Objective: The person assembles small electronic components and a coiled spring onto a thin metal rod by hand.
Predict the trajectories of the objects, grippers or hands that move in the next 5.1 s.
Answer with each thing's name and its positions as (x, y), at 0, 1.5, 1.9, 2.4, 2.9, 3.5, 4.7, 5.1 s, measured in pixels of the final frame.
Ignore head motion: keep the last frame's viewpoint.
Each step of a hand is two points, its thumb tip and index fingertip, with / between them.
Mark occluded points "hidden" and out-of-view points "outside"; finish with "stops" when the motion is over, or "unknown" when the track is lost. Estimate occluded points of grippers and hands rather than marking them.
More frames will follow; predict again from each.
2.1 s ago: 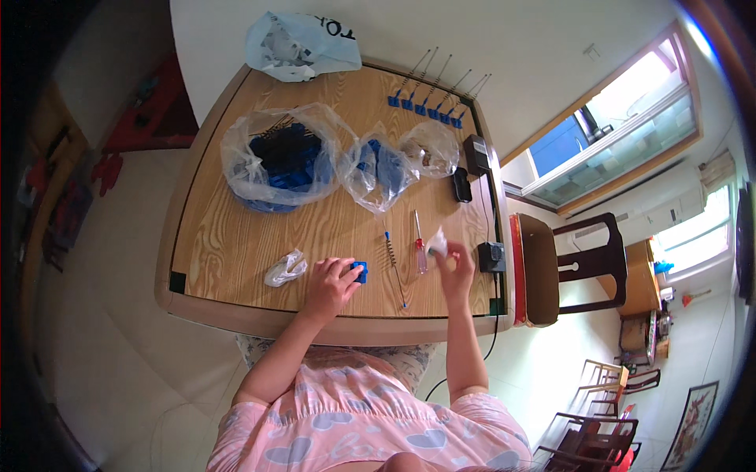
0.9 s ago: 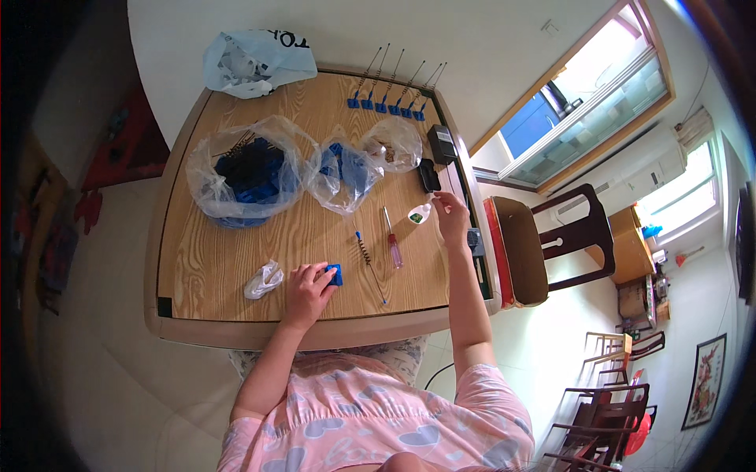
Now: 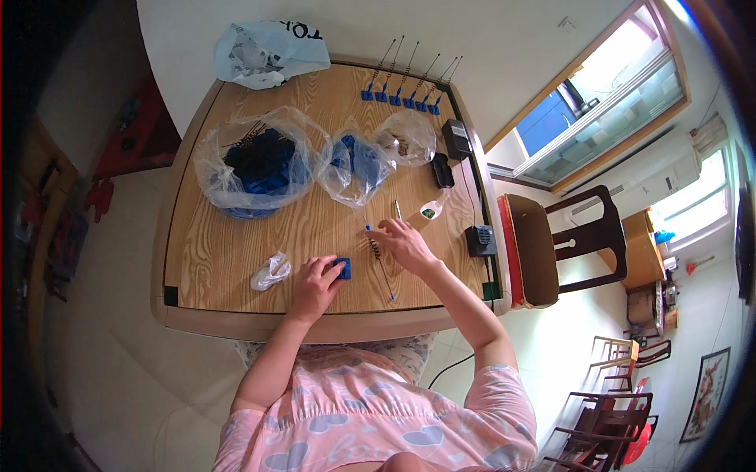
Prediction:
coiled black rod with blue tips: (378, 255) (388, 297) (388, 293) (384, 274) (370, 263) (369, 263) (399, 265) (398, 279)
right hand: (391, 240)/(376, 228) (370, 290)/(372, 281) (370, 288)/(371, 281) (368, 277)/(369, 270) (362, 272)/(362, 266) (362, 272)/(361, 266) (377, 269)/(379, 265) (382, 275)/(383, 271)

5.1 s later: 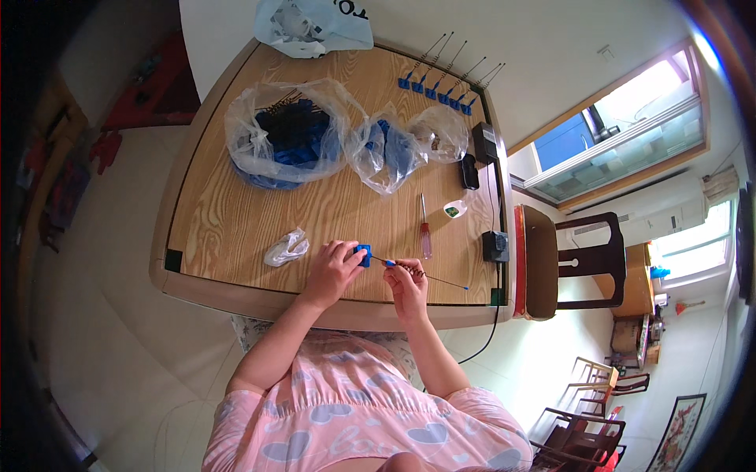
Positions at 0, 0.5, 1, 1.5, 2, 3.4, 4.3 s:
coiled black rod with blue tips: (415, 273) (413, 271) (415, 270) (414, 271) (414, 268) (416, 263) (390, 247)
right hand: (398, 267)/(400, 262) (395, 265)/(397, 260) (396, 264)/(398, 259) (395, 266)/(397, 262) (395, 263)/(396, 259) (394, 261)/(396, 257) (381, 257)/(381, 251)

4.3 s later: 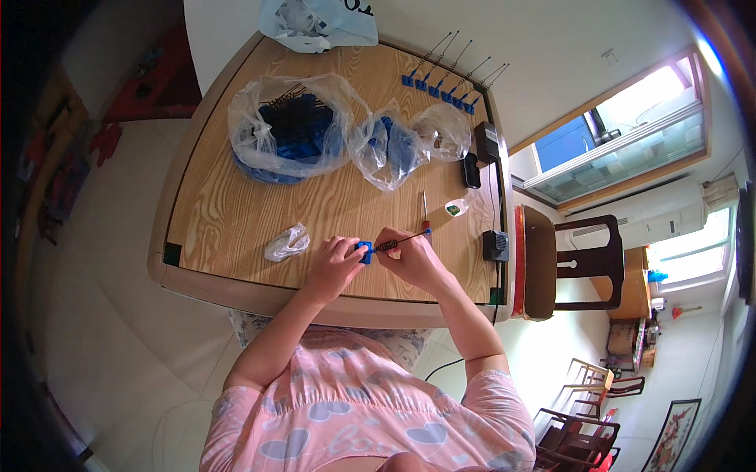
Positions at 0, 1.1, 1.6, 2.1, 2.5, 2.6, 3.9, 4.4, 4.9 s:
coiled black rod with blue tips: (392, 244) (399, 240) (398, 241) (394, 243) (394, 243) (395, 243) (421, 269) (426, 285) (408, 310)
blue square plastic base: (364, 253) (365, 253) (365, 252) (364, 253) (364, 252) (364, 252) (351, 277) (355, 281) (332, 302)
left hand: (360, 266)/(366, 248) (361, 267)/(366, 247) (361, 267)/(365, 248) (361, 267)/(366, 248) (360, 266)/(365, 249) (361, 267)/(365, 249) (362, 278)/(362, 271) (360, 290)/(365, 282) (341, 310)/(348, 300)
right hand: (382, 254)/(382, 247) (387, 252)/(386, 245) (388, 253)/(387, 246) (384, 254)/(383, 247) (383, 252)/(383, 245) (383, 252)/(383, 245) (390, 275)/(392, 264) (389, 290)/(391, 282) (369, 312)/(370, 304)

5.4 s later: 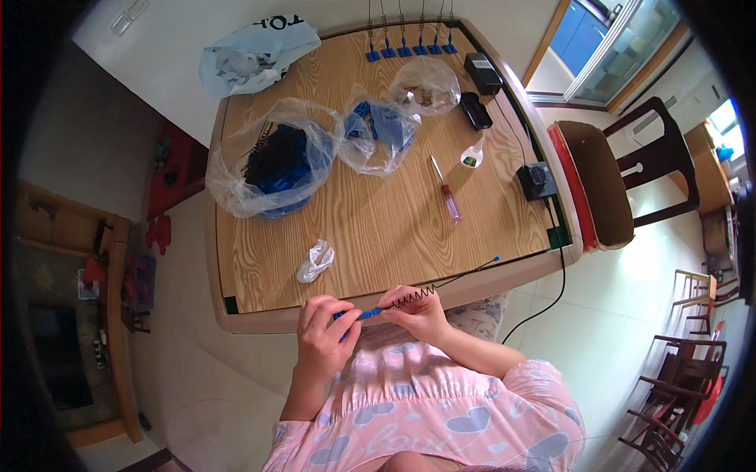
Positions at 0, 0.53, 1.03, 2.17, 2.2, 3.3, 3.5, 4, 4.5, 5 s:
coiled black rod with blue tips: (423, 294) (416, 291) (410, 282) (409, 280) (409, 280) (419, 285) (425, 289) (415, 279) (405, 273) (409, 276)

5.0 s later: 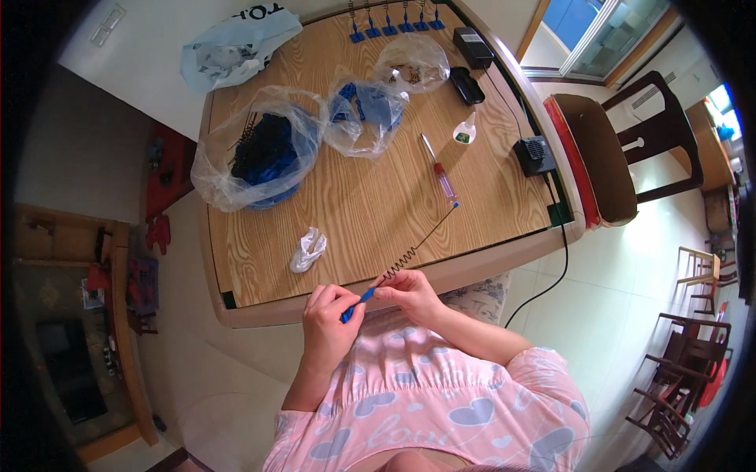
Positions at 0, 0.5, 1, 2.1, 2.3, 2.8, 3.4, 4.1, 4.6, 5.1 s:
coiled black rod with blue tips: (405, 260) (421, 269) (423, 272) (403, 252) (403, 251) (410, 258) (411, 260) (435, 274) (445, 272) (446, 269)
blue square plastic base: (348, 313) (352, 307) (355, 308) (374, 324) (374, 324) (373, 328) (372, 328) (377, 309) (390, 301) (388, 300)
left hand: (359, 306)/(355, 299) (364, 308)/(363, 301) (366, 310)/(366, 301) (378, 311)/(384, 318) (380, 311)/(382, 317) (379, 316)/(376, 315) (380, 315)/(375, 313) (382, 314)/(380, 309) (389, 308)/(389, 300) (388, 306)/(388, 297)
right hand: (377, 293)/(372, 288) (386, 297)/(383, 289) (388, 299)/(386, 291) (389, 291)/(381, 292) (390, 293)/(382, 294) (391, 299)/(386, 298) (391, 298)/(389, 300) (398, 306)/(392, 300) (405, 302)/(401, 293) (404, 301)/(402, 288)

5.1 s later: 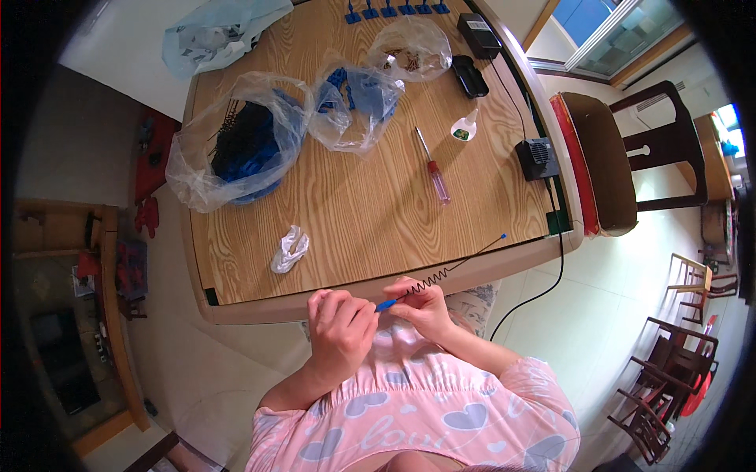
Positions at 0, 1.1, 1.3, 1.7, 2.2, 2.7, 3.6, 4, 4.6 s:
coiled black rod with blue tips: (435, 278) (403, 253) (397, 253) (395, 258) (400, 259) (408, 265) (411, 270) (413, 270) (425, 280)
blue square plastic base: (372, 310) (363, 326) (364, 327) (362, 328) (363, 330) (361, 327) (361, 327) (360, 326) (370, 316)
right hand: (388, 310)/(387, 296) (385, 296)/(380, 294) (383, 294)/(375, 292) (382, 298)/(372, 296) (381, 301)/(375, 298) (384, 303)/(378, 298) (385, 304)/(377, 301) (384, 305)/(378, 302) (390, 310)/(386, 303)

